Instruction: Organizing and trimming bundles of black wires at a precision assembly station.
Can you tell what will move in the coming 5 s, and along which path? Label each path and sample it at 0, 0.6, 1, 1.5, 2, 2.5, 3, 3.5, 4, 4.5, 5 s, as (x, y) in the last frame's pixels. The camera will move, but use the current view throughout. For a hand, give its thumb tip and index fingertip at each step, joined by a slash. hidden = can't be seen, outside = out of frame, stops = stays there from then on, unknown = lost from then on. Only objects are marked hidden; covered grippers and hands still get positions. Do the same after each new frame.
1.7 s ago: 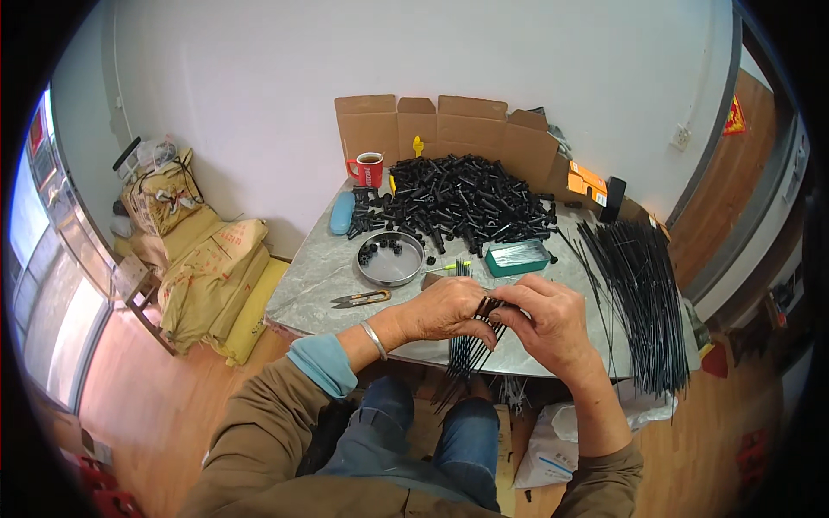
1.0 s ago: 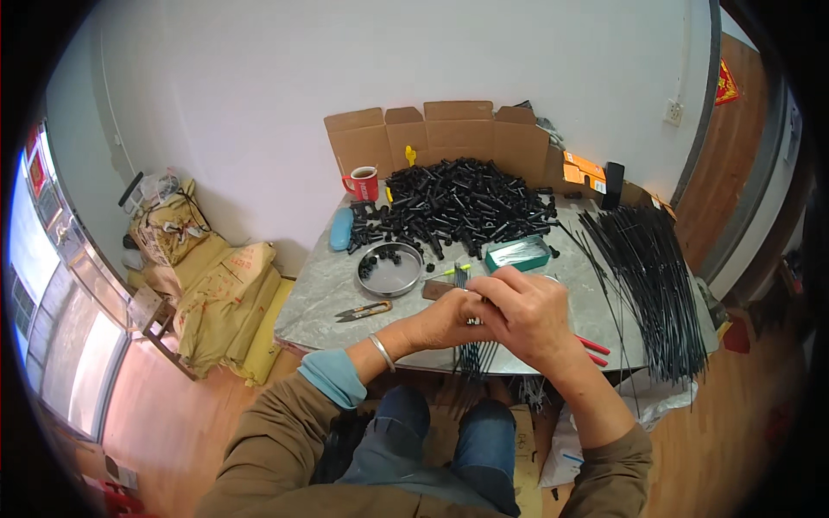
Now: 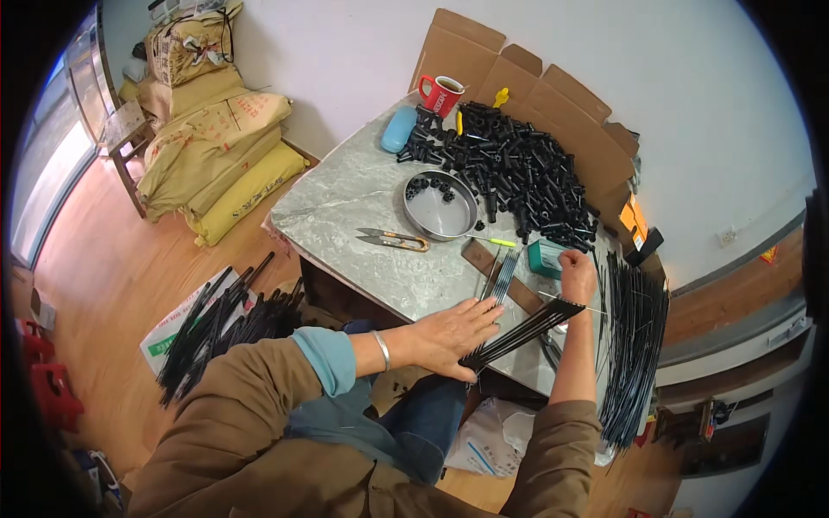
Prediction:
bundle of black umbrella ribs: (492, 344) (499, 340) (492, 347) (487, 349) (478, 339) (466, 326) stops
thin silver wire: hidden hidden hidden hidden (552, 259) (510, 277) (511, 268) (515, 268) (513, 263) (515, 257) (521, 270)
left hand: (472, 376)/(497, 323) (482, 366)/(507, 309) (462, 380)/(488, 329) stops
right hand: (565, 257)/(564, 255) (531, 245)/(530, 242) (521, 268)/(522, 260) (557, 262)/(558, 259) (561, 260)/(564, 259) (518, 280)/(518, 277) (518, 272)/(520, 271) (522, 270)/(524, 266) (521, 265)/(521, 264) (516, 262)/(518, 260) (530, 273)/(529, 273)

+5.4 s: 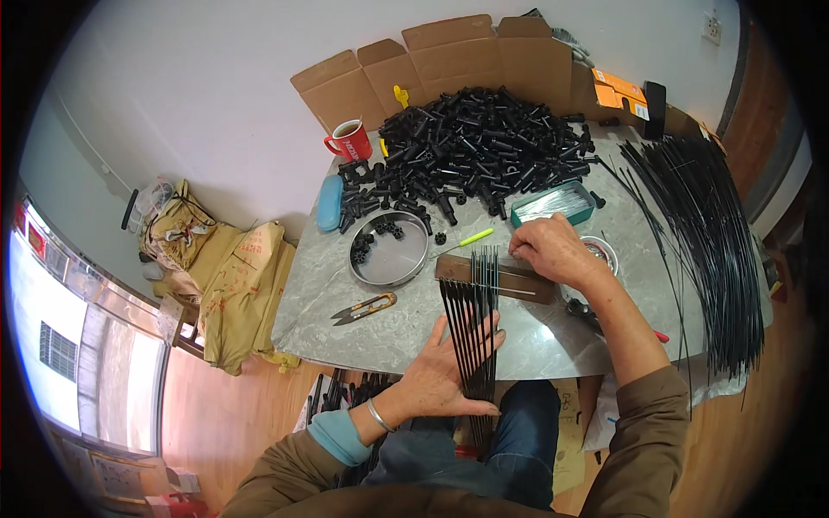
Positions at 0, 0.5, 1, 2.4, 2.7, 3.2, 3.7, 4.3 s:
bundle of black umbrella ribs: (473, 347) (472, 344) (478, 342) (514, 378) stops
thin silver wire: (508, 256) (503, 253) (503, 249) (529, 267) (548, 269) (546, 269) (541, 270) (526, 266)
left hand: (494, 413)/(501, 337) (493, 412)/(500, 336) (497, 410)/(501, 335) (495, 430)/(507, 358) unknown
right hand: (522, 253)/(521, 252) (513, 249)/(513, 245) (510, 240)/(511, 230) (540, 264)/(533, 261) (559, 268)/(550, 264) (562, 267)/(554, 264) (556, 265)/(549, 264) (550, 264)/(545, 261)

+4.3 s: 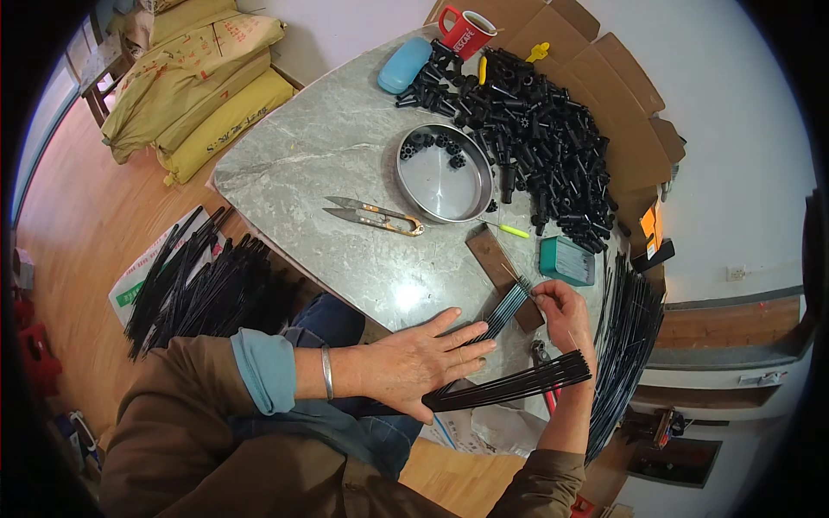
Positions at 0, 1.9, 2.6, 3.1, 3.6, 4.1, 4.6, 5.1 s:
bundle of black umbrella ribs: (477, 388) hidden (487, 368) (496, 352) (346, 440) (560, 375) (391, 360) (453, 474)
thin silver wire: (521, 282) hidden (516, 277) hidden hidden hidden (406, 337) (422, 369)
right hand: (542, 300)/(538, 293) (550, 283)/(550, 273) (485, 340)/(485, 311) (426, 444)/(411, 429) (362, 455)/(357, 440) (367, 392)/(377, 352) (325, 427)/(319, 414) (589, 492)/(569, 437)

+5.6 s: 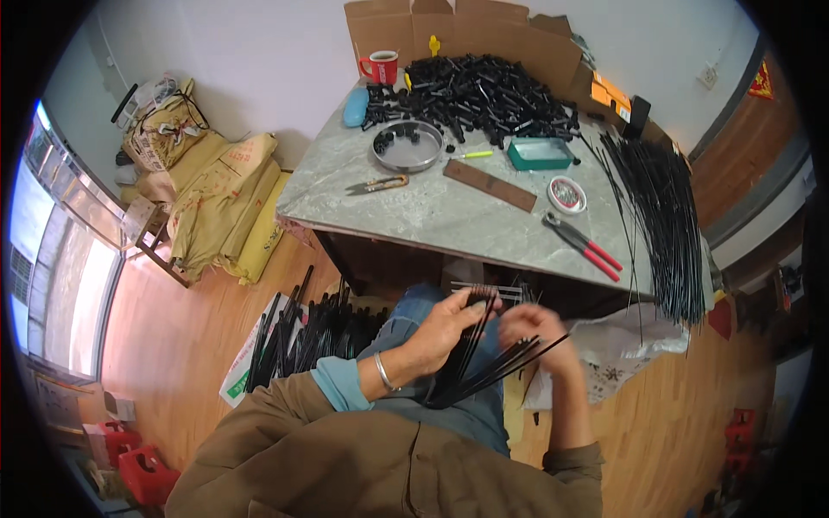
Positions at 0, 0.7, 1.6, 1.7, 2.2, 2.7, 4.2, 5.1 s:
bundle of black umbrella ribs: (464, 360) (477, 341) (479, 341) (479, 340) (457, 360) (452, 357) (451, 354) (453, 346)
thin silver wire: (482, 287) (498, 294) (498, 288) (498, 287) (498, 297) (489, 290) stops
black plastic tube fitting: hidden hidden (504, 142) (496, 200) (459, 271) (450, 260) (448, 258) (428, 283)
left hand: (484, 305)/(493, 293) (466, 144)/(473, 142) (503, 155)/(502, 158) (502, 218)/(505, 217) (472, 271)/(473, 268) (464, 264)/(465, 261) (472, 266)/(466, 263) (459, 295)/(459, 285)
right hand: (509, 327)/(508, 323) (479, 319)/(461, 315) (490, 312)/(478, 309) (494, 307)/(484, 309) (473, 315)/(463, 320) (467, 313)/(456, 319) (466, 310)/(456, 317) (456, 311)/(455, 303)

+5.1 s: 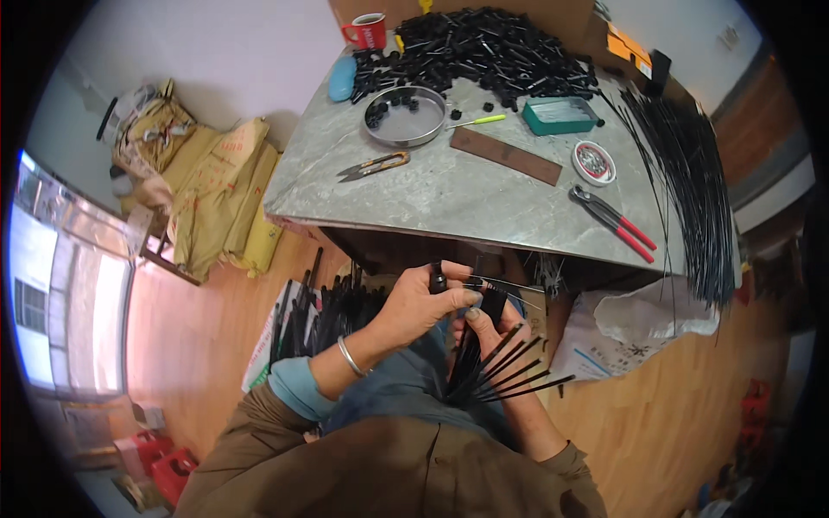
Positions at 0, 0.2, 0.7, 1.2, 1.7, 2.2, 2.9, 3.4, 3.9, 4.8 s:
thin silver wire: (508, 285) (501, 283) (490, 273) (487, 275) (494, 279) stops
black plastic tube fitting: (438, 278) (430, 272) (435, 272) (431, 273) (430, 282) (418, 246) (497, 243) (492, 245) stops
left hand: (475, 293)/(475, 277) (468, 287)/(468, 275) (469, 286)/(471, 273) (463, 281)/(466, 273) (464, 285)/(468, 281) (441, 232)/(460, 245) (512, 246)/(517, 242) (498, 242)/(513, 243) (487, 241)/(507, 245) (493, 236)/(509, 245)
right hand: (473, 308)/(471, 297) (472, 309)/(470, 303) (472, 305)/(457, 314) (469, 307)/(452, 312) (469, 310)/(467, 304) (472, 304)/(477, 281) (485, 299)/(483, 293) (485, 291)/(483, 286) (483, 295)/(480, 289) (486, 295)/(483, 297)

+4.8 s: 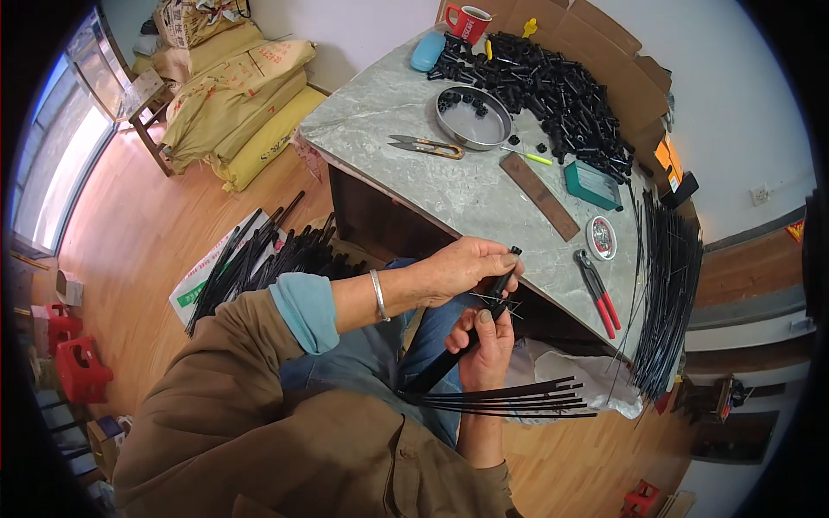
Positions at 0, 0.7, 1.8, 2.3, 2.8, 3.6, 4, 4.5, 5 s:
black plastic tube fitting: (506, 269) (508, 270) (505, 279) (502, 278) (511, 287) (503, 278) stops
left hand: (515, 262)/(521, 275) (521, 267)/(521, 277) (487, 314)/(495, 295) (485, 310)/(490, 291) (492, 319)/(498, 300) (486, 309)/(489, 293) (486, 313)/(487, 295) (487, 311)/(489, 295) (479, 319)/(489, 303)
right hand: (486, 310)/(479, 310) (490, 307)/(482, 305) (470, 323)/(466, 318) (467, 322)/(466, 326) (470, 325)/(463, 324) (464, 331)/(468, 329) (460, 329)/(460, 328) (460, 327)/(464, 330) (454, 325)/(450, 324)

